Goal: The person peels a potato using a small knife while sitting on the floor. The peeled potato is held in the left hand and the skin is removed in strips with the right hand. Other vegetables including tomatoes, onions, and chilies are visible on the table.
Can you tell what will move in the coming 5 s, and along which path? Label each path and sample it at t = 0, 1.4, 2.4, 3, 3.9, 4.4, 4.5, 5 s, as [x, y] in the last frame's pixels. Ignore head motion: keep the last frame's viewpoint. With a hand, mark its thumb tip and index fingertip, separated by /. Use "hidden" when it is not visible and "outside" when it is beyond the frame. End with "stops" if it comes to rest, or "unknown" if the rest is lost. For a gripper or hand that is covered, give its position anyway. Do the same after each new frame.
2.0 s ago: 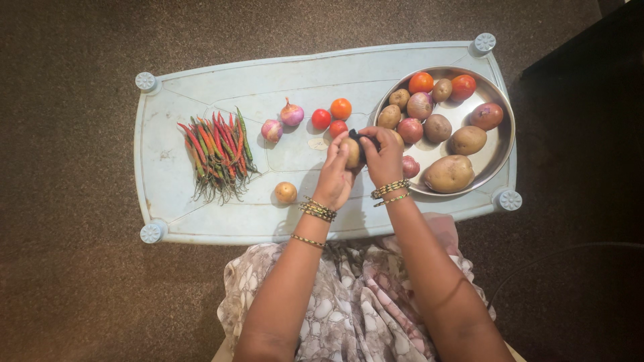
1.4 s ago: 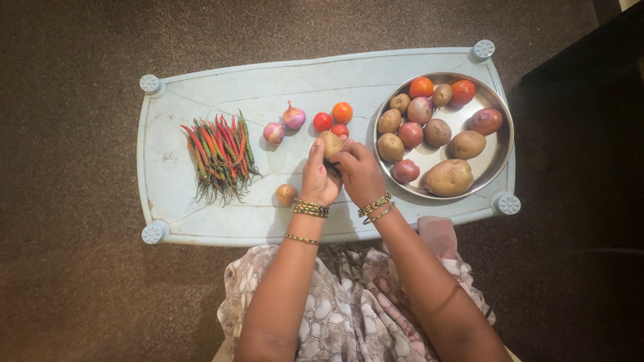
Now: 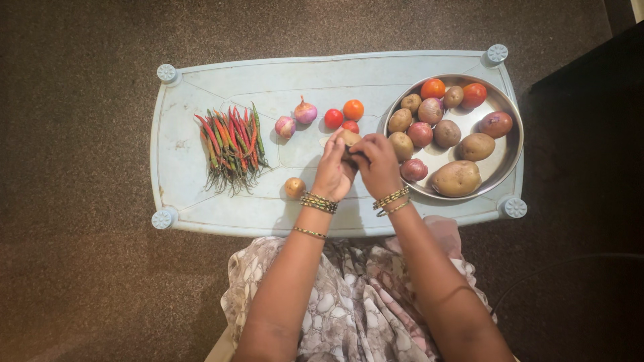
light brown potato: [348, 142] [349, 149] [359, 155] [348, 152] [357, 156] [352, 154] [349, 145] [349, 146]
small black cloth: [349, 155] [358, 152] [372, 152] [355, 159] [364, 147] [359, 150] [351, 156] [350, 162]
left hand: [338, 139]/[344, 127] [346, 145]/[347, 134] [355, 148]/[358, 139] [341, 145]/[346, 135] [351, 146]/[355, 137] [345, 147]/[349, 137] [338, 142]/[344, 129] [339, 143]/[347, 131]
right hand: [355, 156]/[355, 150] [359, 152]/[361, 144] [373, 141]/[375, 136] [356, 153]/[357, 147] [368, 144]/[367, 139] [363, 149]/[366, 145] [356, 154]/[358, 148] [353, 157]/[352, 151]

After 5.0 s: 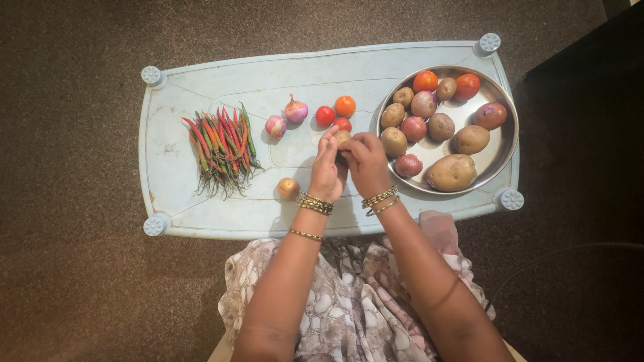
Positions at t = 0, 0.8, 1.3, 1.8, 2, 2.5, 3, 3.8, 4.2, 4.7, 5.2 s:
light brown potato: [341, 141] [348, 148] [335, 138] [355, 153] [356, 151] [333, 142] [348, 152] [338, 150] [347, 151] stops
small black cloth: [342, 157] [354, 143] [341, 148] [363, 141] [365, 140] [337, 151] [360, 147] [374, 141] [380, 141] [357, 144] [352, 154]
left hand: [330, 138]/[338, 125] [337, 141]/[344, 129] [324, 137]/[334, 128] [344, 143]/[351, 135] [354, 147]/[354, 135] [321, 140]/[330, 136] [342, 143]/[346, 136] [332, 140]/[334, 137] [341, 144]/[343, 139] [344, 143]/[349, 135] [337, 141]/[343, 132]
right hand: [345, 152]/[343, 146] [357, 142]/[359, 137] [342, 159]/[341, 153] [369, 133]/[365, 129] [369, 133]/[366, 128] [339, 161]/[338, 156] [365, 141]/[361, 134] [371, 144]/[380, 120] [377, 138]/[384, 129] [358, 141]/[360, 139] [353, 150]/[352, 142]

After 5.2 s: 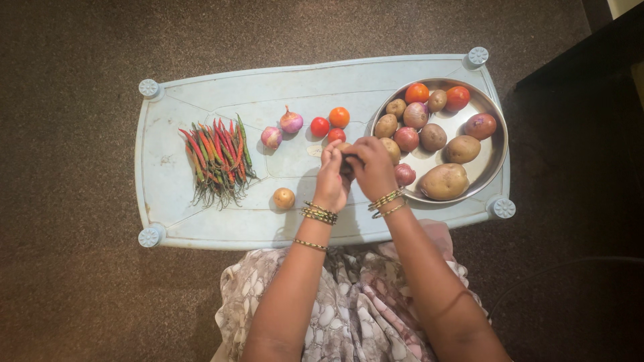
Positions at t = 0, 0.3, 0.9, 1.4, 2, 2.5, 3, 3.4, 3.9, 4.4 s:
light brown potato: [343, 155] [329, 151] [355, 162] [339, 156] [338, 152] [349, 163] [330, 151] [339, 155] [346, 159] [334, 152]
small black cloth: [348, 163] [338, 161] [363, 151] [343, 161] [341, 160] [357, 151] [335, 162] [344, 159] [354, 150] [340, 160]
left hand: [334, 150]/[339, 141] [316, 147]/[323, 139] [351, 152]/[355, 148] [329, 147]/[337, 136] [328, 148]/[339, 139] [348, 150]/[352, 142] [319, 147]/[328, 138] [332, 146]/[342, 137] [338, 149]/[343, 138] [322, 147]/[329, 137]
right hand: [350, 159]/[349, 151] [343, 173]/[336, 171] [366, 145]/[361, 140] [344, 162]/[342, 153] [345, 161]/[342, 151] [361, 146]/[356, 143] [335, 175]/[332, 170] [347, 157]/[344, 149] [358, 149]/[357, 142] [343, 163]/[343, 156]

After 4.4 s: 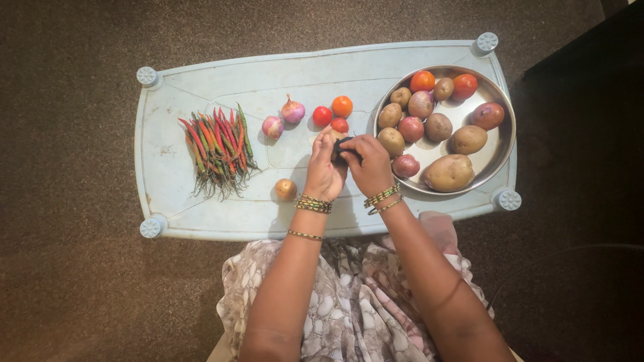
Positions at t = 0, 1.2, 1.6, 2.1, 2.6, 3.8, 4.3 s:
light brown potato: [335, 142] [350, 153] [333, 148] [328, 141] [350, 151] [328, 139] [344, 147]
small black cloth: [341, 150] [363, 143] [337, 144] [333, 147] [361, 140] [329, 150] [356, 136]
left hand: [323, 136]/[330, 126] [349, 144]/[346, 128] [324, 138]/[333, 133] [312, 136]/[324, 129] [349, 146]/[348, 134] [313, 133]/[332, 127] [332, 138]/[348, 129]
right hand: [344, 153]/[344, 146] [362, 142]/[360, 141] [342, 156]/[339, 146] [339, 158]/[335, 150] [363, 136]/[359, 135] [335, 161]/[330, 158] [357, 136]/[359, 131]

